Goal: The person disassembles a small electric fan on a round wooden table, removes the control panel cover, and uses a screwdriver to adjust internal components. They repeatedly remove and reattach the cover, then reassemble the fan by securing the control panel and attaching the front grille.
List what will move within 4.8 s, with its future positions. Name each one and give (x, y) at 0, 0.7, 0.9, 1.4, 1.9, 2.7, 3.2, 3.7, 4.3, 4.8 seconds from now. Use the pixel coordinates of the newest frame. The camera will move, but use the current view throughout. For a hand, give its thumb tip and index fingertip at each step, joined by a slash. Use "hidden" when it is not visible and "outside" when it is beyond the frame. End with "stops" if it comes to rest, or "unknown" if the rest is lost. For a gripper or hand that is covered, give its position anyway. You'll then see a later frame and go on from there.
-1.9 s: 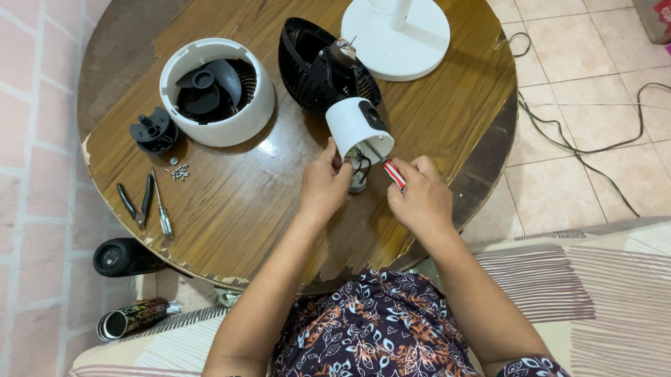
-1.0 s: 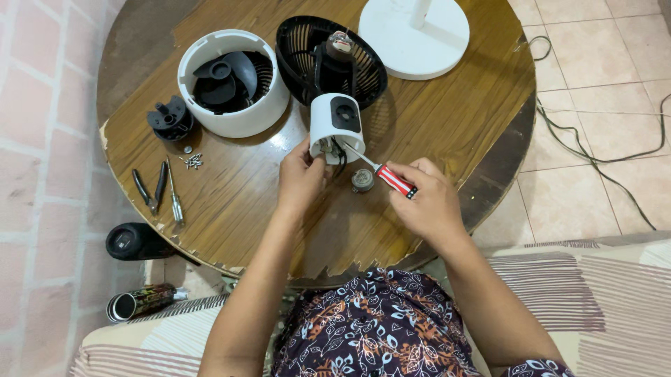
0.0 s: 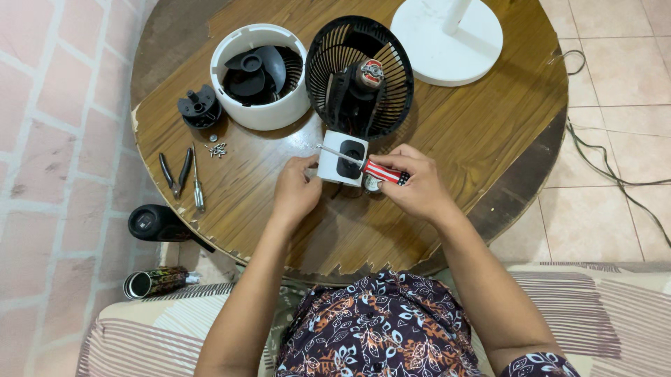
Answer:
red and white handled screwdriver: (367, 167) (407, 165) (446, 158) (471, 145) (472, 142) (476, 142) (467, 148) stops
small metal screw: (317, 146) (362, 135) hidden hidden hidden hidden (347, 162) (263, 166) (228, 151) (224, 144)
left hand: (316, 175)/(317, 155) (357, 136)/(363, 129) (386, 130)/(391, 123) (431, 152)/(434, 144) (433, 158)/(435, 152) (409, 158)/(417, 149) (344, 171)/(336, 147) (243, 173)/(228, 158) (227, 175)/(218, 167) (224, 171)/(216, 163)
right hand: (385, 180)/(374, 157) (422, 184)/(418, 158) (456, 178)/(458, 156) (477, 161)/(485, 146) (478, 154)/(488, 144) (470, 156)/(492, 139) (355, 168)/(353, 161) (264, 168)/(268, 168) (229, 151)/(233, 149) (225, 146)/(224, 139)

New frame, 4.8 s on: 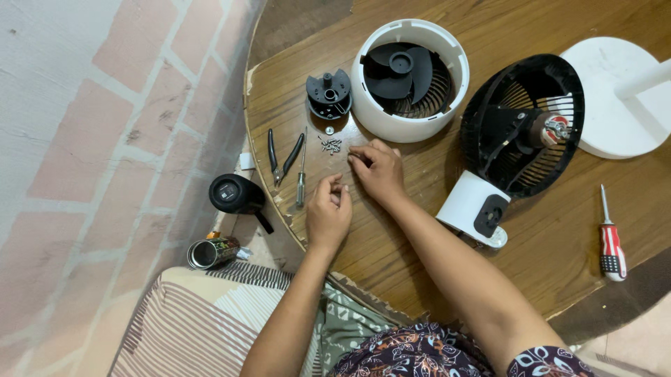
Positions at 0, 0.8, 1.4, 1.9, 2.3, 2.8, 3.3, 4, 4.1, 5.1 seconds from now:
white control housing with black panel: (475, 207) (462, 220) (461, 222) (445, 200) (448, 203) (450, 214) (427, 212) (418, 215) (418, 215) (453, 226)
black fan grille with motor: (522, 127) (522, 127) (523, 155) (534, 172) (538, 175) (540, 189) (556, 190) (546, 185) (547, 184) (532, 189)
left hand: (345, 188)/(339, 175) (400, 212)/(384, 191) (463, 249)/(457, 195) (437, 224)/(441, 178) (450, 231)/(445, 183) (447, 243)/(452, 194) (422, 241)/(421, 189) (399, 270)/(374, 193) (395, 277)/(378, 200) (435, 214)/(450, 193)
right hand: (350, 159)/(351, 151) (487, 229)/(482, 218) (503, 234)/(511, 221) (492, 251)/(502, 228) (462, 251)/(507, 226) (487, 250)/(500, 236) (500, 242)/(506, 230) (492, 241)/(497, 234) (493, 240)/(498, 231) (523, 271)/(513, 251)

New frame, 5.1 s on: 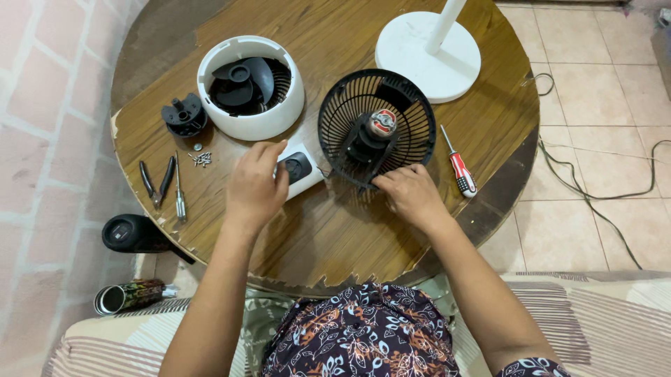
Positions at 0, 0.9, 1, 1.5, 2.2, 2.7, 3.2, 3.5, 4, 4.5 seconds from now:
red and white handled screwdriver: (457, 161) (457, 161) (457, 161) (451, 153) (451, 153) (419, 180) (419, 179) (420, 180) (419, 182) (409, 182)
black fan grille with motor: (376, 128) (371, 141) (371, 138) (367, 137) (364, 139) (365, 141) (361, 142) (362, 144) (361, 146) (351, 145)
left hand: (282, 167)/(285, 144) (390, 145)/(402, 125) (388, 145)/(399, 129) (389, 147)/(392, 136) (377, 147)/(383, 142) (371, 151)/(381, 145) (366, 152)/(374, 147) (367, 154)/(375, 149) (367, 157)/(374, 152) (356, 155)/(364, 151)
right hand: (391, 195)/(377, 182) (398, 210)/(388, 200) (397, 209)/(394, 195) (449, 169)/(456, 157) (456, 162)/(460, 148) (443, 193)/(432, 172) (442, 191)/(432, 173) (443, 190)/(431, 174) (443, 188)/(424, 180) (415, 184)/(407, 189)

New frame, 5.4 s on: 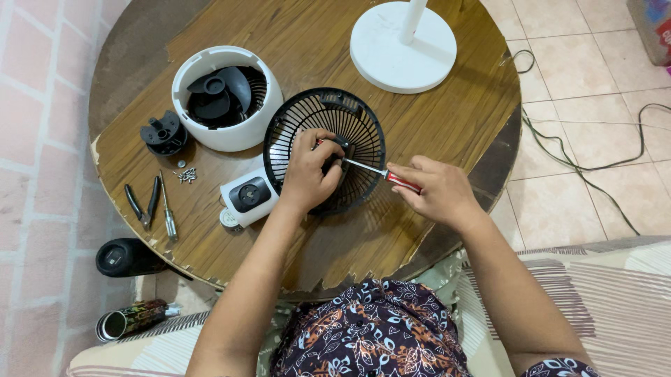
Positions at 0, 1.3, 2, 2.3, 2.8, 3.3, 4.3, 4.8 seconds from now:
right hand: (400, 192)/(393, 171) (407, 185)/(400, 168) (409, 188)/(400, 166) (413, 178)/(400, 174) (410, 187)/(398, 167) (414, 187)/(398, 168) (403, 191)/(394, 171) (414, 183)/(401, 175)

